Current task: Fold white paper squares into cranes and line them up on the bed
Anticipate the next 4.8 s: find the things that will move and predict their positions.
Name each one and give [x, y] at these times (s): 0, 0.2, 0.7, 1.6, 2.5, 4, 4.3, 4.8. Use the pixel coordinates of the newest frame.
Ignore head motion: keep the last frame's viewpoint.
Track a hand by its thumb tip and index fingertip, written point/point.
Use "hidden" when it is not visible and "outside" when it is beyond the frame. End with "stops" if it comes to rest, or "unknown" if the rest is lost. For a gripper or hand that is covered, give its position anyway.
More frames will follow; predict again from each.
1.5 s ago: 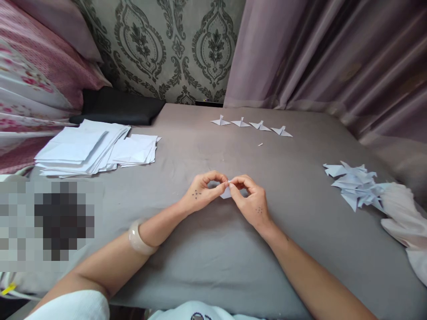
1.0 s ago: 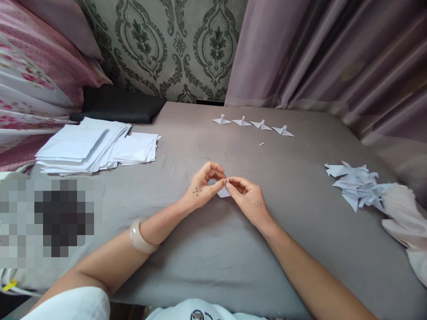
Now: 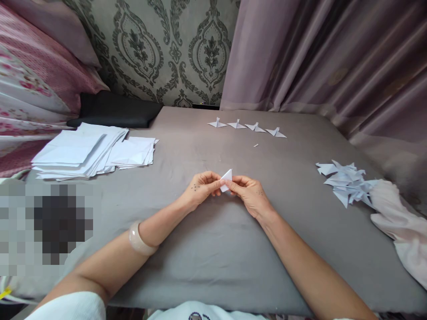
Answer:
left hand: [227, 182]/[223, 185] [226, 183]/[224, 183] [223, 178]/[224, 180] [226, 180]/[227, 180] [225, 176]/[225, 178] [225, 175]/[222, 177] [226, 175]/[230, 177] [222, 188]/[232, 180]
right hand: [227, 181]/[226, 181] [228, 182]/[227, 180] [237, 181]/[226, 179] [236, 183]/[228, 178] [236, 177]/[231, 178] [234, 175]/[234, 179] [235, 175]/[233, 175] [240, 184]/[230, 176]

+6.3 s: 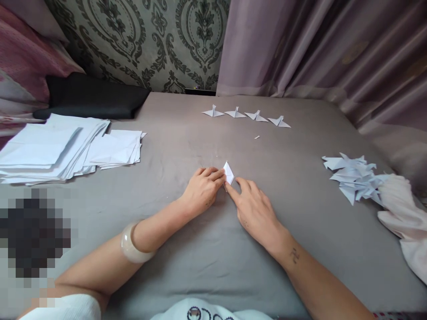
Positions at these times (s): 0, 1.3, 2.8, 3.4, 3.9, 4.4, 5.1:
left hand: [217, 184]/[227, 179] [223, 165]/[219, 166] [221, 184]/[225, 179] [222, 184]/[225, 179] [221, 184]/[226, 180] [224, 181]/[224, 180] [221, 177]/[222, 179]
right hand: [244, 198]/[226, 182] [234, 177]/[239, 169] [234, 190]/[229, 179] [232, 190]/[228, 181] [235, 184]/[229, 182] [234, 181]/[232, 182] [234, 178]/[233, 182]

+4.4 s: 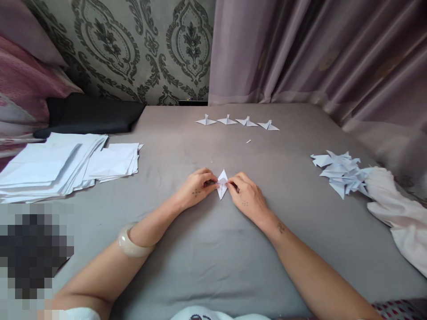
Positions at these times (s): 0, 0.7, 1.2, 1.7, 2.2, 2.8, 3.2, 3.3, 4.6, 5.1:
left hand: [219, 185]/[219, 184] [216, 181]/[217, 183] [218, 179]/[217, 183] [218, 180]/[215, 183] [218, 179]/[219, 179] [218, 188]/[223, 188] [210, 185]/[217, 186] [211, 187]/[216, 189] [204, 194]/[224, 197] [203, 196]/[219, 202]
right hand: [229, 184]/[227, 186] [229, 181]/[228, 185] [229, 180]/[229, 186] [229, 180]/[229, 186] [229, 181]/[231, 186] [233, 185]/[224, 182] [229, 191]/[218, 184] [229, 191]/[218, 184] [238, 202]/[221, 193] [239, 202]/[221, 202]

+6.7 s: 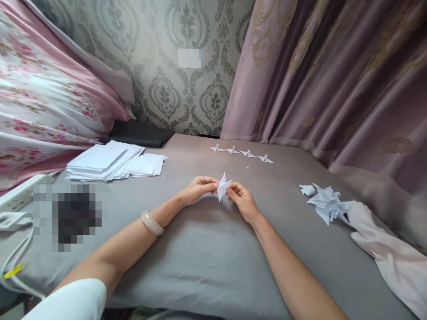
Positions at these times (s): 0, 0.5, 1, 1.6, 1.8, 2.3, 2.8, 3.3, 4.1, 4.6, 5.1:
partly folded white paper crane: [223, 187] [223, 196] [221, 195] [220, 196] [221, 195] [222, 191] [218, 185] [219, 186] [222, 188] [222, 193] [223, 194]
left hand: [219, 186]/[221, 187] [223, 195]/[222, 195] [222, 197]/[218, 194] [222, 196]/[219, 186] [222, 196]/[220, 191] [222, 192]/[220, 191] [217, 184]/[216, 184] [218, 185]/[216, 185] [221, 187]/[217, 181] [223, 191]/[220, 188] [224, 192]/[222, 190]
right hand: [227, 189]/[227, 189] [224, 195]/[223, 193] [222, 198]/[220, 194] [221, 199]/[219, 195] [222, 198]/[222, 194] [223, 193]/[223, 190] [220, 185]/[221, 187] [222, 186]/[222, 191] [223, 188]/[225, 195] [224, 188]/[223, 192] [228, 186]/[226, 190]

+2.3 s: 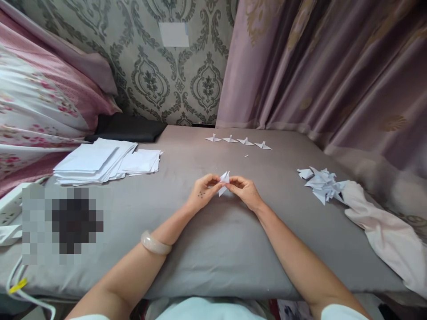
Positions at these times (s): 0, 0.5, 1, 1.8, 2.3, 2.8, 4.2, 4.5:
left hand: [225, 184]/[222, 183] [219, 178]/[218, 177] [221, 178]/[218, 178] [223, 180]/[218, 174] [226, 184]/[222, 180] [227, 185]/[224, 182] [222, 182]/[220, 184] [221, 181]/[221, 185]

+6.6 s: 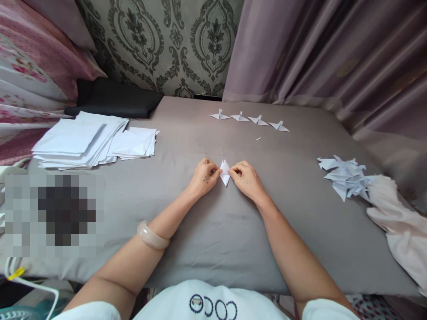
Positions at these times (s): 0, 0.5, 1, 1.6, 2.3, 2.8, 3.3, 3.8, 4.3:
partly folded white paper crane: [225, 172] [225, 173] [225, 172] [225, 173] [224, 173] [227, 174] [236, 169] [230, 168] [226, 173]
left hand: [221, 170]/[220, 173] [220, 171]/[219, 175] [219, 171]/[219, 174] [218, 175]/[225, 175] [216, 176]/[221, 177] [221, 172]/[221, 174] [235, 175]/[230, 167] [227, 170]/[229, 171] [220, 178]/[222, 181]
right hand: [230, 171]/[229, 174] [229, 170]/[230, 175] [229, 170]/[229, 175] [231, 176]/[222, 173] [234, 180]/[225, 178] [232, 177]/[232, 167] [238, 172]/[238, 167] [234, 172]/[234, 165] [232, 180]/[226, 180]

